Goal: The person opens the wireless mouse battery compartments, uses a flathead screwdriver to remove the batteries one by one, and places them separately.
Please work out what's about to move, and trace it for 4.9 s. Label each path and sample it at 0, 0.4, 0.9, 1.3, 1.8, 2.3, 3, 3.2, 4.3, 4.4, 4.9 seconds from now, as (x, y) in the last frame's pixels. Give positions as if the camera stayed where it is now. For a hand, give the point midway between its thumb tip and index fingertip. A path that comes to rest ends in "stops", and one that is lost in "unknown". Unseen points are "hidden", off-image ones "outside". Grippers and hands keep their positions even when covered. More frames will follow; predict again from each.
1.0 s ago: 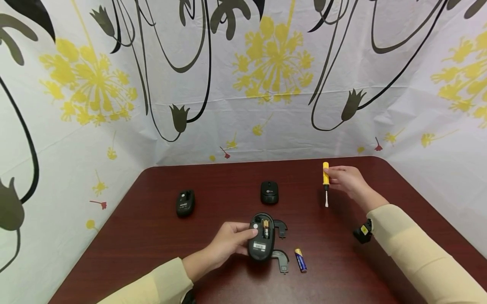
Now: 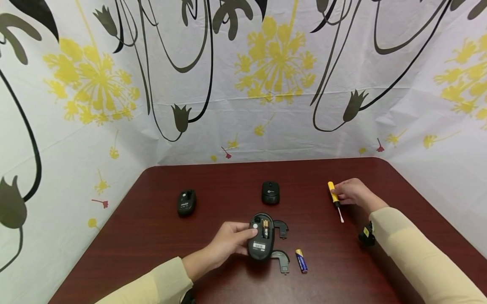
right hand: (338, 190) (337, 193) (337, 193) (337, 194) (339, 189) (320, 183) (281, 206) (277, 212) (273, 229) stops

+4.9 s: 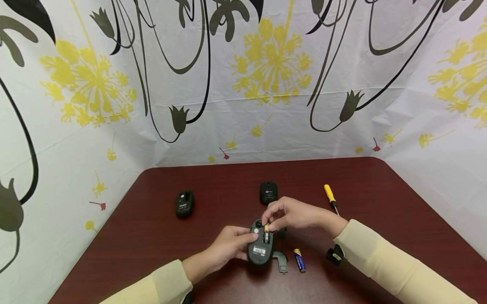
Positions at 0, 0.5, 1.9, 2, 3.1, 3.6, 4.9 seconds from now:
black wireless mouse with white label: (260, 242) (261, 243) (251, 233) (250, 233) (250, 243) stops
black and gold battery: (267, 233) (268, 226) (300, 211) (300, 211) (297, 224) stops
left hand: (263, 236) (264, 238) (252, 226) (252, 226) (253, 237) stops
right hand: (271, 228) (273, 220) (300, 201) (300, 202) (298, 220) stops

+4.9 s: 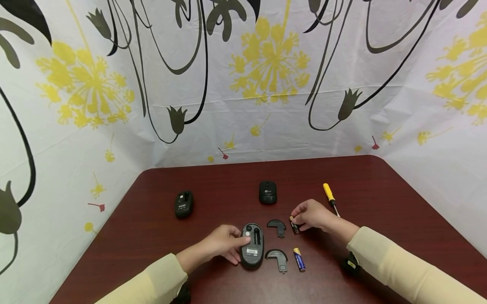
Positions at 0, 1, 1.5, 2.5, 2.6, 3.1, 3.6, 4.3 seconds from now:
left hand: (252, 240) (248, 224) (253, 196) (264, 195) stops
right hand: (297, 220) (297, 209) (290, 191) (278, 193) stops

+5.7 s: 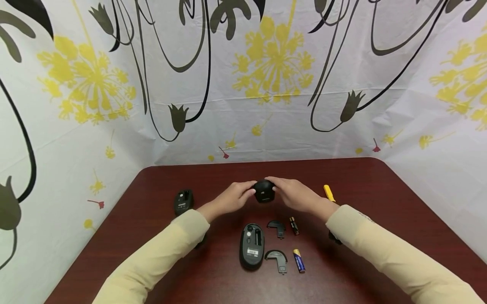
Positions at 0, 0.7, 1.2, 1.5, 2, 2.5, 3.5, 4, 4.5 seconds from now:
black wireless mouse: (264, 191) (265, 195) (264, 204) (263, 209) (262, 213) (262, 214) (260, 216) stops
curved black battery cover: hidden (268, 184) (268, 190) (267, 196) (266, 200) stops
left hand: (264, 188) (263, 186) (261, 195) (260, 200) (263, 205) (264, 208) stops
right hand: (274, 185) (275, 185) (276, 193) (275, 199) (275, 202) (275, 204) (264, 203) stops

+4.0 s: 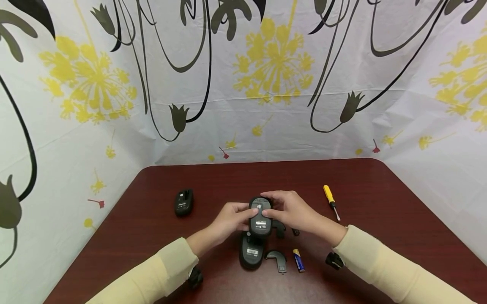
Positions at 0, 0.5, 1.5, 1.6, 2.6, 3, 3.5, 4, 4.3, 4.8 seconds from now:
curved black battery cover: (265, 203) (265, 201) (263, 196) (263, 195) (276, 185) (273, 193) (272, 201) stops
right hand: (265, 203) (265, 204) (267, 195) (267, 194) (285, 183) (281, 190) (280, 197) stops

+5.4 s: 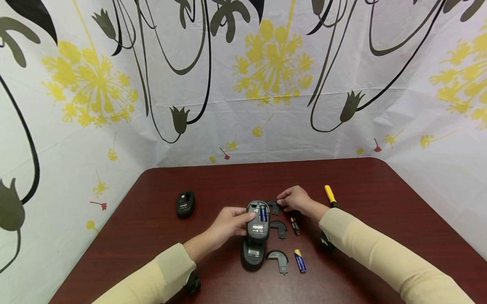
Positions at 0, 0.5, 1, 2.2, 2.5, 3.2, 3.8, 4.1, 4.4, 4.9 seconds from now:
yellow-handled flathead screwdriver: (333, 200) (333, 200) (333, 200) (333, 200) (333, 201) (332, 201) (334, 201) (335, 201) (330, 199) (321, 194)
right hand: (282, 201) (287, 191) (308, 178) (335, 184) (335, 188) (332, 190) (332, 192) (334, 189) (330, 185) (322, 179)

